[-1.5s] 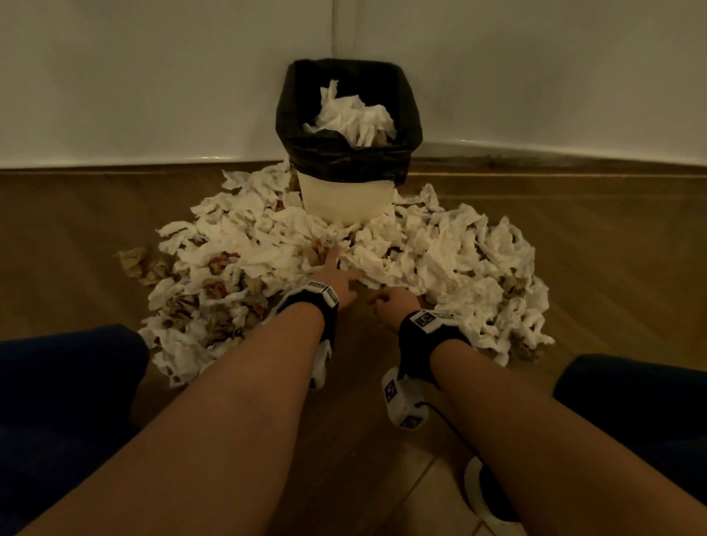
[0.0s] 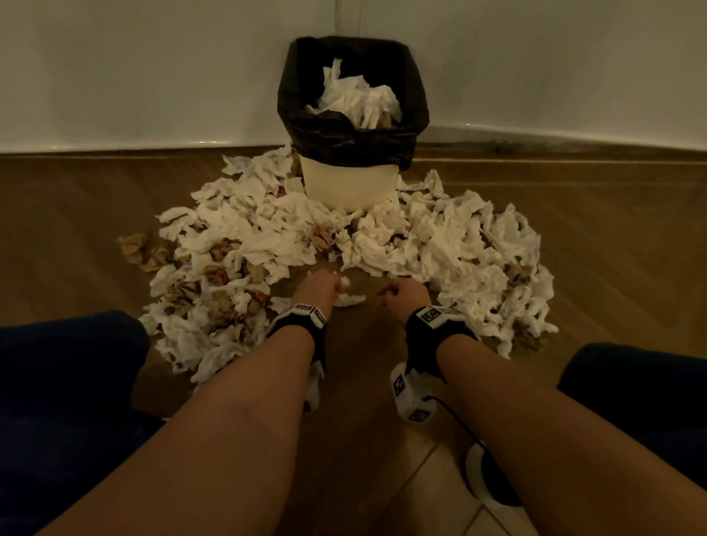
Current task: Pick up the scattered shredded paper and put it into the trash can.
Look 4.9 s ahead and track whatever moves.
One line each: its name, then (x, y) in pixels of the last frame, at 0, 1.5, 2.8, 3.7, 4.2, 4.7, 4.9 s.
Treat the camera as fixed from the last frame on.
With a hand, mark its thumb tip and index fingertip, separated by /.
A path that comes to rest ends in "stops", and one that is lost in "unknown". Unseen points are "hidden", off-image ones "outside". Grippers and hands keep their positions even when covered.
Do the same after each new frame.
small bunch of white paper: (346, 294) (318, 274) outside (351, 81) (344, 95) hidden hidden
large wad of white paper: (372, 254) (369, 280) outside (385, 72) hidden hidden hidden
left hand: (333, 288)/(339, 283) (315, 274)/(300, 265) (306, 8)/outside (352, 108)/(351, 93) (341, 123)/(340, 127) (349, 147)/(325, 115) (361, 126)/(358, 126)
right hand: (391, 291)/(376, 296) (384, 269)/(375, 260) outside (371, 104)/(379, 91) unknown

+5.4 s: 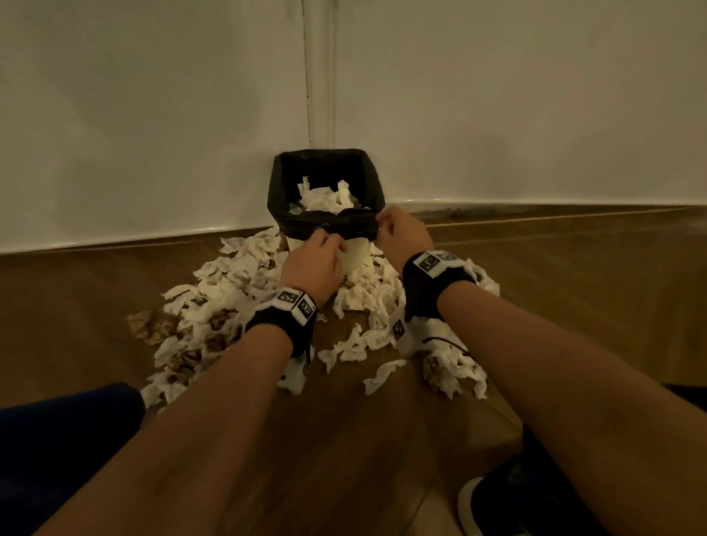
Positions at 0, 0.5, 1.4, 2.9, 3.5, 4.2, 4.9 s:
twisted white paper shreds: (346, 349) (346, 349) (346, 349) (324, 345) (311, 285) (309, 182) hidden
short white paper strip: (383, 375) (383, 375) (375, 381) hidden (390, 302) (382, 181) hidden
left hand: (338, 252)/(343, 245) (359, 373)/(364, 347) (314, 352)/(329, 359) (336, 333)/(336, 357) (309, 281)/(310, 275) (305, 176)/(297, 173) (364, 238)/(377, 238)
right hand: (384, 221)/(376, 219) (396, 347)/(391, 350) (377, 373)/(388, 353) (381, 370)/(384, 379) (394, 302)/(391, 296) (375, 190)/(377, 173) (471, 274)/(459, 273)

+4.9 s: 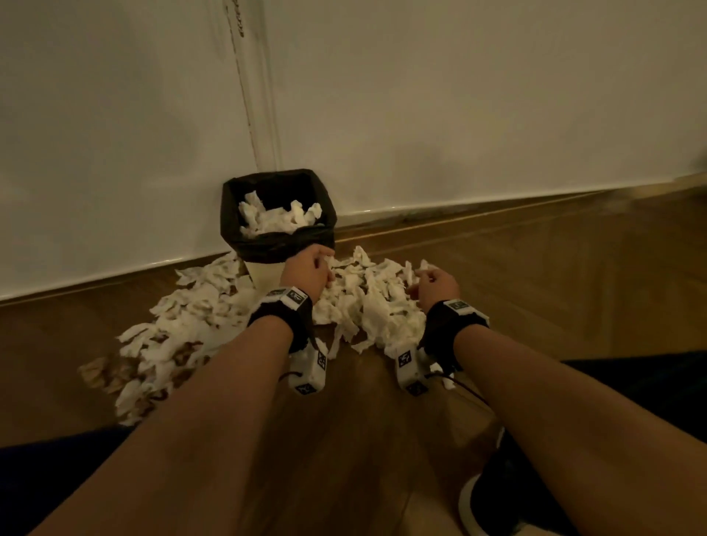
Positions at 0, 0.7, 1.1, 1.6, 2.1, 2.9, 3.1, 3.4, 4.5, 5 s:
crumpled white paper scrap: hidden (421, 380) (420, 381) (382, 395) hidden hidden hidden hidden hidden (245, 198)
brown and white paper wad: hidden (459, 368) (459, 368) (461, 370) (450, 373) (452, 387) (448, 385) (442, 374) (376, 296) (330, 214)
curved white paper strip: hidden hidden hidden (419, 375) (419, 375) (430, 391) (410, 420) stops
left hand: (320, 254)/(333, 252) (398, 374)/(409, 366) (422, 399)/(423, 381) (378, 388)/(376, 373) (354, 383)/(367, 369) (353, 375)/(364, 368) (344, 373)/(354, 366) (329, 379)/(337, 366) (271, 272)/(274, 280) (264, 202)/(268, 205)
right hand: (424, 274)/(413, 275) (454, 379)/(449, 371) (478, 379)/(472, 372) (454, 373)/(475, 367) (438, 377)/(463, 362) (457, 398)/(446, 391) (449, 377)/(450, 388) (442, 379)/(442, 379) (369, 273)/(361, 275) (324, 201)/(340, 197)

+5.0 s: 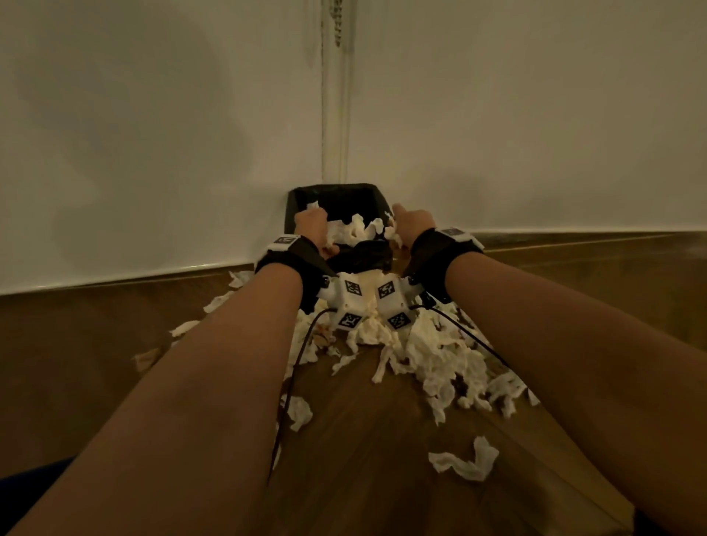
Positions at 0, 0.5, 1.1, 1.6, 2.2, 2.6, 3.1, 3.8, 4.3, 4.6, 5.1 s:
brown and white paper wad: (392, 231) (349, 216) (334, 216) (334, 216) (334, 216) (334, 216) (334, 216) (334, 216) (334, 216) (334, 216) hidden
curved white paper strip: (466, 466) (466, 466) (466, 466) (466, 466) (446, 463) (446, 465) (445, 462) (447, 462) hidden hidden hidden
handful of white paper shreds: hidden hidden hidden (347, 363) (349, 362) hidden hidden hidden (381, 374) (368, 375) (331, 338)
left hand: (331, 213)/(333, 216) (328, 208)/(318, 211) (367, 278)/(382, 281) (398, 371)/(405, 372) (374, 387)/(376, 363) (374, 381)/(359, 344) (384, 376)/(357, 346) (382, 377)/(375, 367) (364, 384)/(372, 371) (349, 375)/(348, 379) (330, 366)/(319, 358)
right hand: (393, 217)/(407, 215) (385, 182)/(384, 199) (467, 313)/(451, 313) (440, 422)/(493, 408) (440, 460)/(461, 437) (447, 471)/(439, 456) (444, 462)/(439, 457) (445, 461)/(439, 455) (453, 442)/(444, 454) (460, 409)/(463, 441) (446, 433)/(441, 430)

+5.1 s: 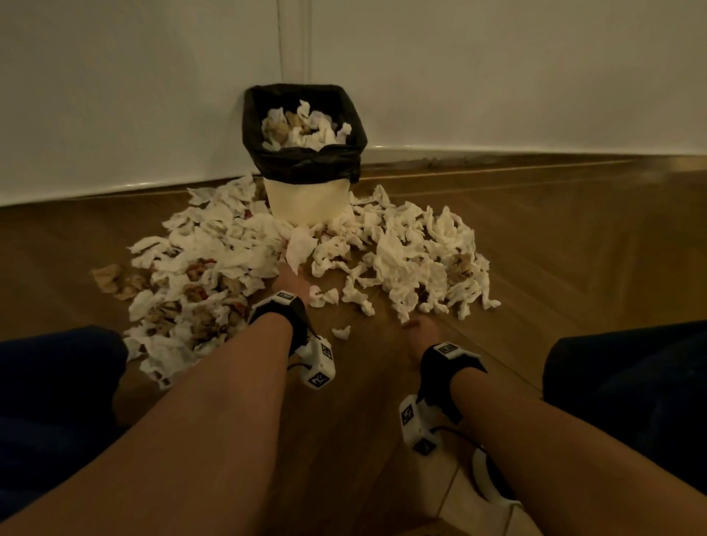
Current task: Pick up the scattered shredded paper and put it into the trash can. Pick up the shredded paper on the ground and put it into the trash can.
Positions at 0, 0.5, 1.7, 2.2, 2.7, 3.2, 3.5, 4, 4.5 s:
handful of white paper shreds: (298, 248) hidden (280, 115) (293, 113) hidden hidden hidden hidden hidden
small crumpled white paper scraps: (323, 296) (323, 296) (323, 296) (323, 296) (323, 296) (335, 302) (321, 309) (306, 305) (307, 311)
left hand: (299, 276)/(288, 270) (289, 275)/(287, 271) (273, 125)/(270, 114) (291, 113)/(275, 94) (346, 216)/(356, 224) (353, 335)/(340, 303) (324, 320)/(329, 307) (309, 298)/(305, 312) (315, 302)/(307, 321)
right hand: (407, 329)/(402, 328) (391, 308)/(391, 318) (329, 118)/(332, 118) (402, 165)/(392, 152) (415, 250)/(406, 254) (391, 279)/(381, 281) (389, 281)/(378, 284) (355, 315)/(340, 292) (365, 318)/(357, 314)

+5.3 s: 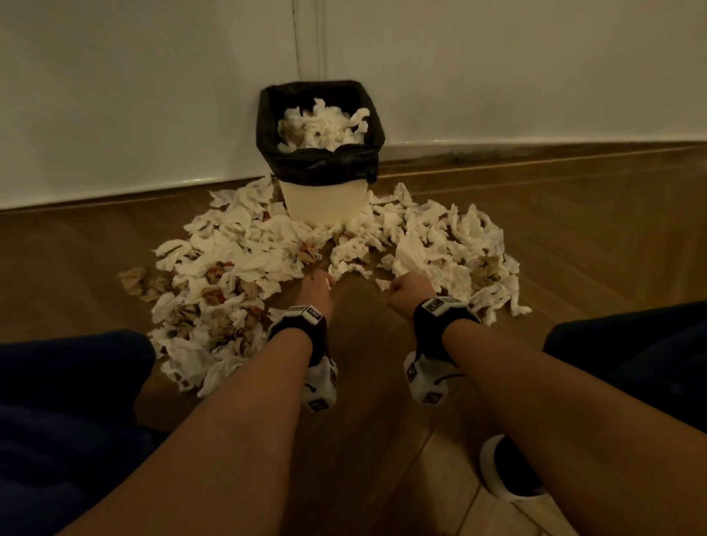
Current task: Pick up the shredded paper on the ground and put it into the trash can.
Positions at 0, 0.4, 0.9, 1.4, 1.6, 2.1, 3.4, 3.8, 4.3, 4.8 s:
small crumpled white paper scraps: (328, 283) (323, 226) (279, 71) (300, 118) hidden hidden hidden hidden hidden hidden
knotted white paper strip: (384, 284) (389, 220) (364, 41) (351, 112) hidden hidden hidden hidden hidden hidden
tangled white paper clump: (349, 257) (349, 257) (349, 257) (349, 257) (349, 257) (349, 257) (341, 275) (340, 280) (340, 285) (335, 307)
left hand: (319, 297)/(329, 282) (315, 239)/(313, 220) (271, 40)/(275, 48) (284, 108)/(298, 103) (299, 106)/(317, 109) (353, 235)/(364, 242) (336, 296)/(336, 270) (314, 289)/(314, 276) (354, 309)/(341, 288) (323, 301)/(328, 289)
right hand: (393, 296)/(388, 298) (393, 249)/(388, 223) (351, 49)/(353, 43) (358, 106)/(359, 81) (391, 104)/(384, 93) (406, 187)/(399, 179) (393, 297)/(377, 299) (389, 300)/(380, 299) (382, 293)/(380, 278) (386, 290)/(376, 290)

